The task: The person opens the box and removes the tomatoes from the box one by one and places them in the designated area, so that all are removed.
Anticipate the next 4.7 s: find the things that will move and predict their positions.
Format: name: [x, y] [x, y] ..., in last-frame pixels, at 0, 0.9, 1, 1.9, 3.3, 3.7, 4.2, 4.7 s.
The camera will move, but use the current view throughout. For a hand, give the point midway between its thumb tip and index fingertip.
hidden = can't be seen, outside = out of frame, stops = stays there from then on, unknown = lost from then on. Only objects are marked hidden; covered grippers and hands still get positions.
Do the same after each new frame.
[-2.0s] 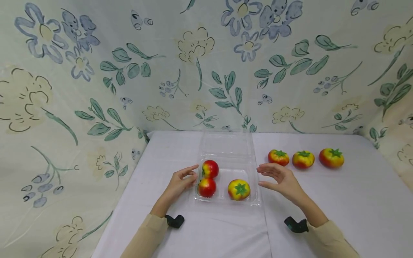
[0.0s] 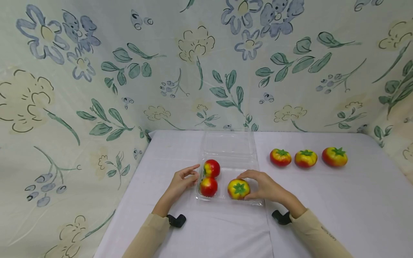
yellow-red toy tomato: [239, 189] [239, 185] [239, 184] [243, 181] [267, 172] [275, 172] [282, 174] [285, 176]
right hand: [244, 190] [244, 186] [244, 186] [250, 181] [275, 173] [283, 174] [289, 175] [292, 177]

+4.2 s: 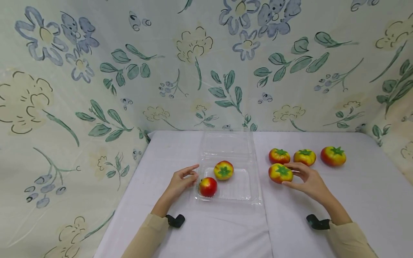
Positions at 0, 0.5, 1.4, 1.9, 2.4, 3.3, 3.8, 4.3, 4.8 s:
right hand: [288, 174] [291, 176] [291, 180] [291, 179] [291, 180] [291, 173] [282, 171] [266, 170] [255, 171]

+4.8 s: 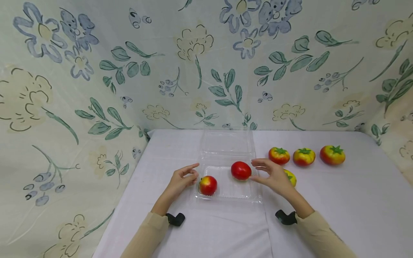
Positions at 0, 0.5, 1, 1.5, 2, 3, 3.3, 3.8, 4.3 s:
right hand: [255, 170] [249, 170] [248, 171] [247, 172] [247, 172] stops

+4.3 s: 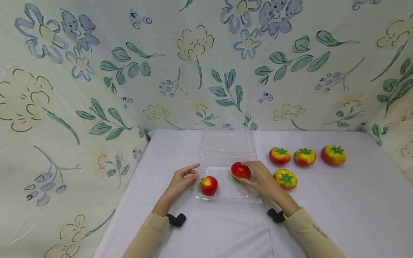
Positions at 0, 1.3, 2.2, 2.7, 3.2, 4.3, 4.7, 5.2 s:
red-yellow toy tomato: [241, 171] [243, 172] [243, 173] [244, 173] [244, 173] [244, 169] [249, 168] [257, 166]
right hand: [244, 173] [243, 173] [243, 173] [244, 174] [245, 173] [250, 168] [256, 165] [265, 164]

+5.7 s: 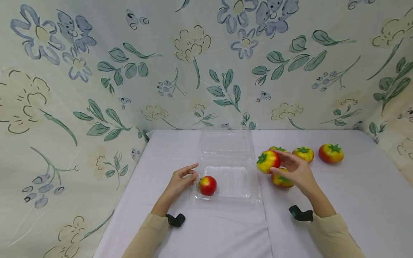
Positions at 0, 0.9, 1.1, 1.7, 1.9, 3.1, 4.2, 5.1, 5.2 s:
red-yellow toy tomato: [268, 162] [295, 161] [300, 162] [308, 167] [310, 169] [308, 175] [310, 170] stops
right hand: [277, 160] [307, 160] [313, 161] [320, 167] [321, 170] [316, 175] [317, 171] [321, 171] [323, 169]

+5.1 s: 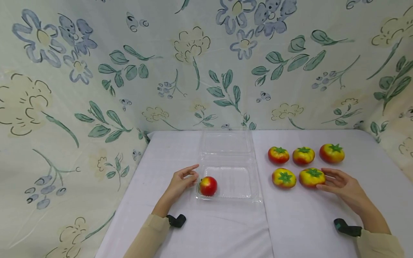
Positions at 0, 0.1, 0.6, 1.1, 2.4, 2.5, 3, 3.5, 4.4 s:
right hand: [323, 177] [325, 175] [329, 166] [316, 163] [260, 174] [255, 175] [238, 181] [222, 185] [207, 186]

